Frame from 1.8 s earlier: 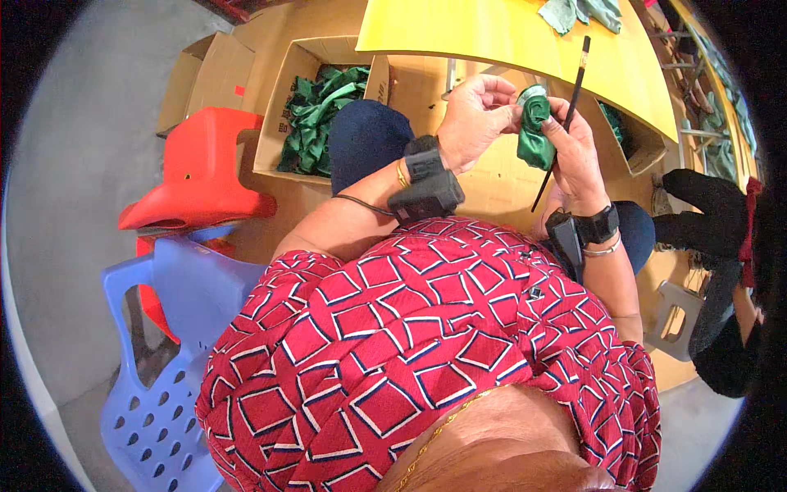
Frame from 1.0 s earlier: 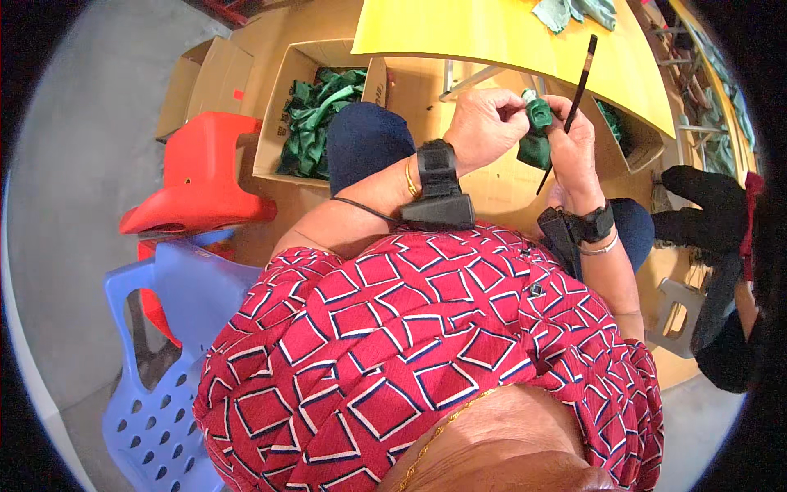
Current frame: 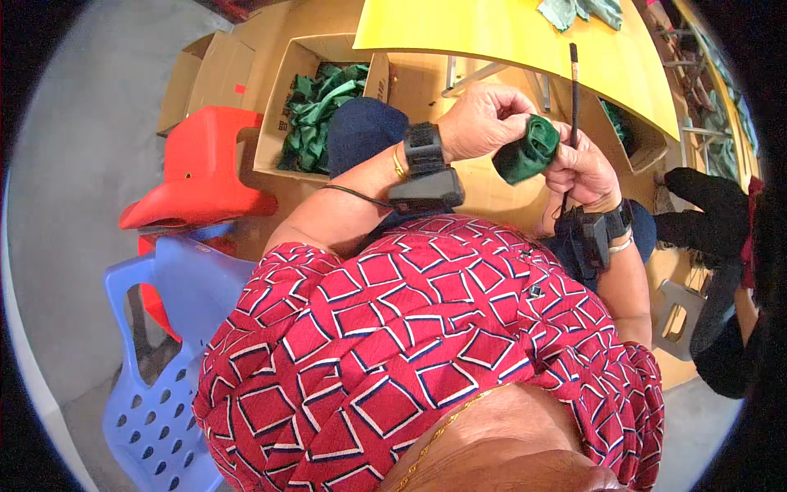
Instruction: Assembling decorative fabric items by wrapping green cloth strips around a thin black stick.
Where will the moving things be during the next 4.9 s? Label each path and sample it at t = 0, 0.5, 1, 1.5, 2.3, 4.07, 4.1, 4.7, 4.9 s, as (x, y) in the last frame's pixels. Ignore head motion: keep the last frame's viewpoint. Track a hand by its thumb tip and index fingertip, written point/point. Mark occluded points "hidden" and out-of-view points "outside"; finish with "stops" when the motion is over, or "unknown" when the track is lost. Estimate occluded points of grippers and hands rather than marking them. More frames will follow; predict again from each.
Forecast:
dark green velvet fabric piece: (528, 149) (525, 144) (530, 119) (520, 135) (521, 87) (535, 90) (534, 91) (549, 96) (536, 103)
thin black stick: (574, 132) (577, 124) (571, 128) (548, 139) (552, 136) (545, 127) (544, 127) hidden hidden
left hand: (531, 124)/(533, 121) (535, 118)/(544, 130) (524, 112)/(525, 100) (525, 98)/(524, 101) (520, 77)/(538, 86) (538, 97)/(529, 109) (538, 100)/(525, 113) (538, 101)/(534, 99) (525, 88)/(522, 85)
right hand: (563, 148)/(553, 142) (548, 127)/(540, 122) (549, 122)/(542, 107) (528, 152)/(527, 146) (539, 119)/(543, 127) (548, 131)/(542, 127) (548, 131)/(542, 127) (559, 132)/(554, 130) (556, 136)/(552, 133)

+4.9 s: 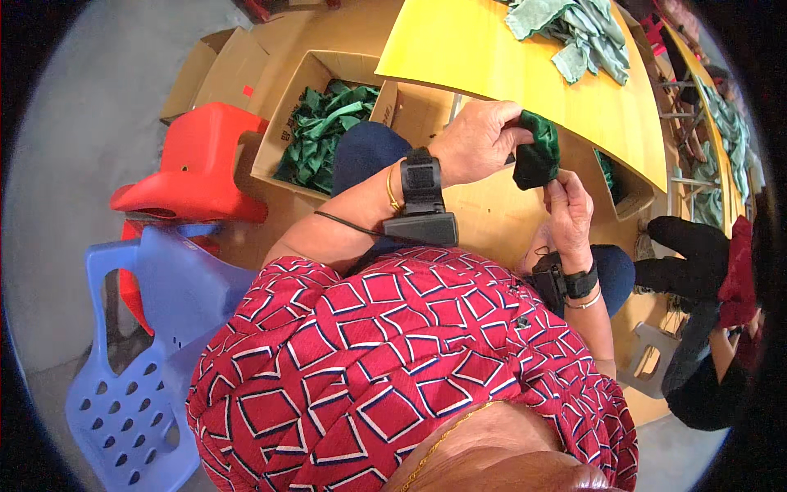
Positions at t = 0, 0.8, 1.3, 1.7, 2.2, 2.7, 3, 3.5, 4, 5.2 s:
dark green velvet fabric piece: (537, 150) (542, 157) (532, 148) (532, 152) (538, 158) (533, 156) (530, 159) (532, 167) (538, 156) (541, 156)
left hand: (530, 137)/(527, 133) (525, 160)/(528, 142) (526, 137)/(530, 135) (520, 120)/(515, 130) (525, 138)/(522, 151) (528, 130)/(534, 130) (523, 121)/(525, 133) (531, 154)/(519, 152) (526, 144)/(526, 137) (531, 133)/(536, 133)
right hand: (550, 182)/(547, 179) (546, 183)/(541, 197) (548, 177)/(541, 188) (550, 178)/(544, 174) (548, 184)/(544, 159) (548, 177)/(533, 170) (546, 185)/(538, 167) (547, 187)/(530, 180) (551, 182)/(539, 183) (552, 183)/(548, 169)

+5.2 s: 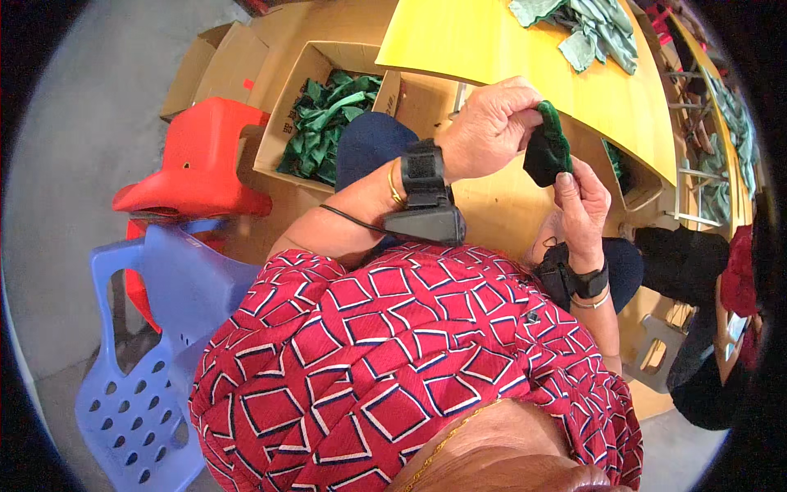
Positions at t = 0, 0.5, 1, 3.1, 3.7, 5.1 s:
dark green velvet fabric piece: (548, 146) (541, 169) (547, 149) (552, 165) (555, 178) (588, 106)
left hand: (539, 123)/(543, 123) (538, 141)/(547, 147) (547, 117)/(557, 124) (570, 116)/(575, 132) (577, 133)/(570, 147) (602, 184)/(583, 192)
right hand: (560, 174)/(556, 160) (558, 182)/(549, 194) (561, 175)/(557, 163) (569, 177)/(556, 156) (566, 190)/(554, 173) (598, 161)/(589, 162)

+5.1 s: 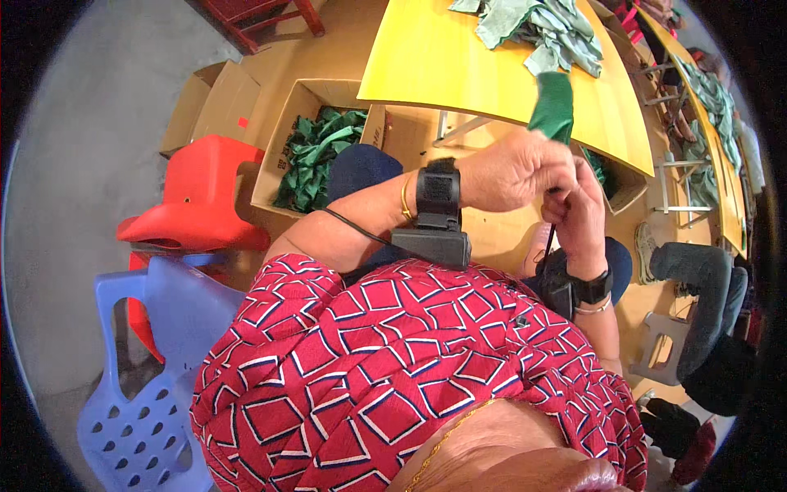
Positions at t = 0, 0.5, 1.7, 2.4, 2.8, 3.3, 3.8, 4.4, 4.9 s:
dark green velvet fabric piece: (552, 113) (553, 144) (546, 144) (532, 148) (535, 148) (570, 162) (548, 155) (535, 165) (549, 168)
thin black stick: (553, 221) (551, 211) hidden hidden (534, 230) hidden hidden hidden hidden
left hand: (570, 183)/(555, 194) (528, 178)/(525, 181) (542, 180)/(537, 181) (517, 158)/(528, 161) (522, 169)/(522, 170) (541, 167)/(545, 164) (534, 139)/(539, 146) (537, 152)/(545, 146) (540, 172)/(546, 172)
right hand: (569, 164)/(561, 167) (570, 167)/(563, 164) (550, 177)/(544, 172) (542, 183)/(537, 176) (536, 183)/(525, 189) (561, 181)/(547, 175) (549, 192)/(539, 165) (551, 182)/(541, 169) (556, 185)/(545, 193)

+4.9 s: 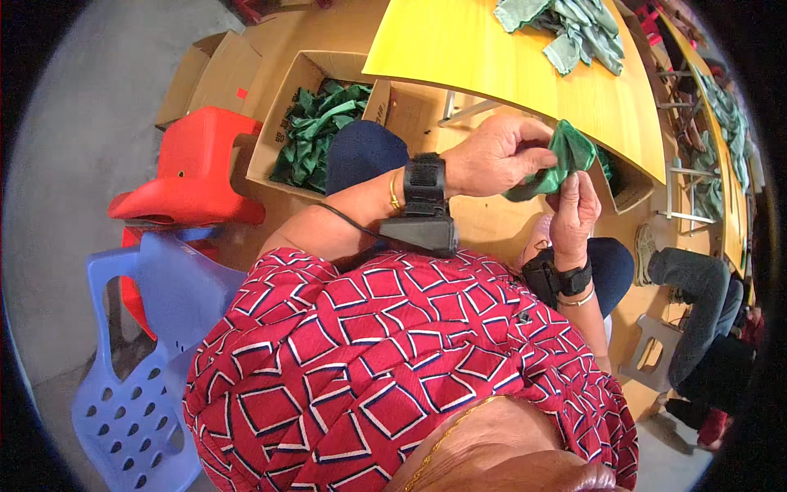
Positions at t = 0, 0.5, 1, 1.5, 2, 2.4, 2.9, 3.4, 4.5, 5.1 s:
dark green velvet fabric piece: (564, 157) (564, 163) (557, 175) (547, 156) (543, 165) (536, 162) (539, 165) (532, 151) (538, 148) (533, 130)
left hand: (556, 161)/(562, 161) (547, 173)/(558, 166) (543, 191)/(552, 181) (531, 142)/(535, 139) (524, 141)/(531, 137) (519, 122)/(522, 124) (524, 138)/(529, 138) (523, 134)/(536, 136) (555, 105)/(531, 108) (532, 103)/(517, 103)
right hand: (569, 176)/(557, 182) (557, 182)/(557, 172) (550, 190)/(547, 184) (551, 186)/(549, 175) (555, 189)/(549, 189) (554, 191)/(549, 175) (553, 192)/(547, 178) (543, 165)/(533, 156) (547, 163)/(539, 176) (542, 151)/(532, 163)

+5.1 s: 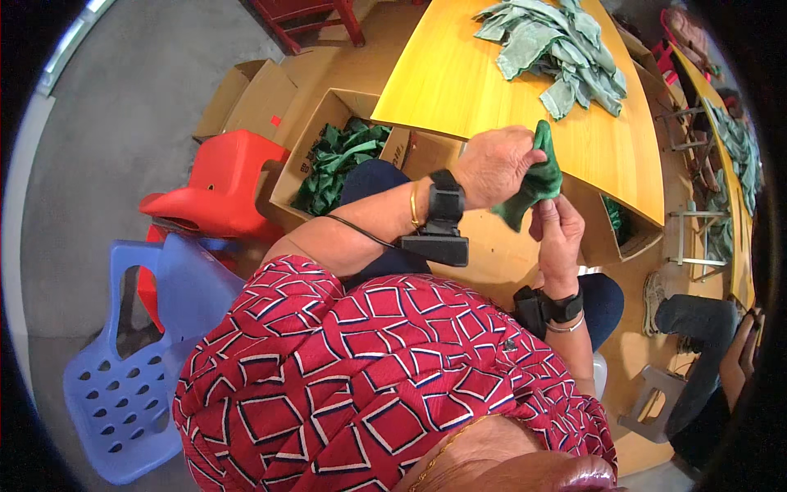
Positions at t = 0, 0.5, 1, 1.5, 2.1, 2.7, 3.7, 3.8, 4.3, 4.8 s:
dark green velvet fabric piece: (537, 178) (541, 175) (538, 181) (531, 178) (528, 183) (530, 173) (529, 204) (529, 204) (527, 175) (540, 200)
thin black stick: hidden hidden hidden hidden hidden hidden (532, 255) (532, 251) (539, 204) (536, 260)
left hand: (537, 152)/(523, 153) (543, 136)/(551, 150) (538, 149)/(552, 156) (518, 138)/(527, 139) (523, 167)/(521, 167) (517, 147)/(531, 148) (527, 155)/(523, 154) (526, 152)/(522, 151) (518, 123)/(527, 127) (534, 157)/(529, 163)
right hand: (545, 198)/(535, 209) (552, 203)/(553, 204) (554, 202)/(545, 193) (537, 202)/(531, 193) (535, 202)/(528, 200) (544, 201)/(545, 183) (536, 210)/(525, 215) (535, 205)/(524, 207) (538, 205)/(527, 204) (542, 217)/(532, 218)

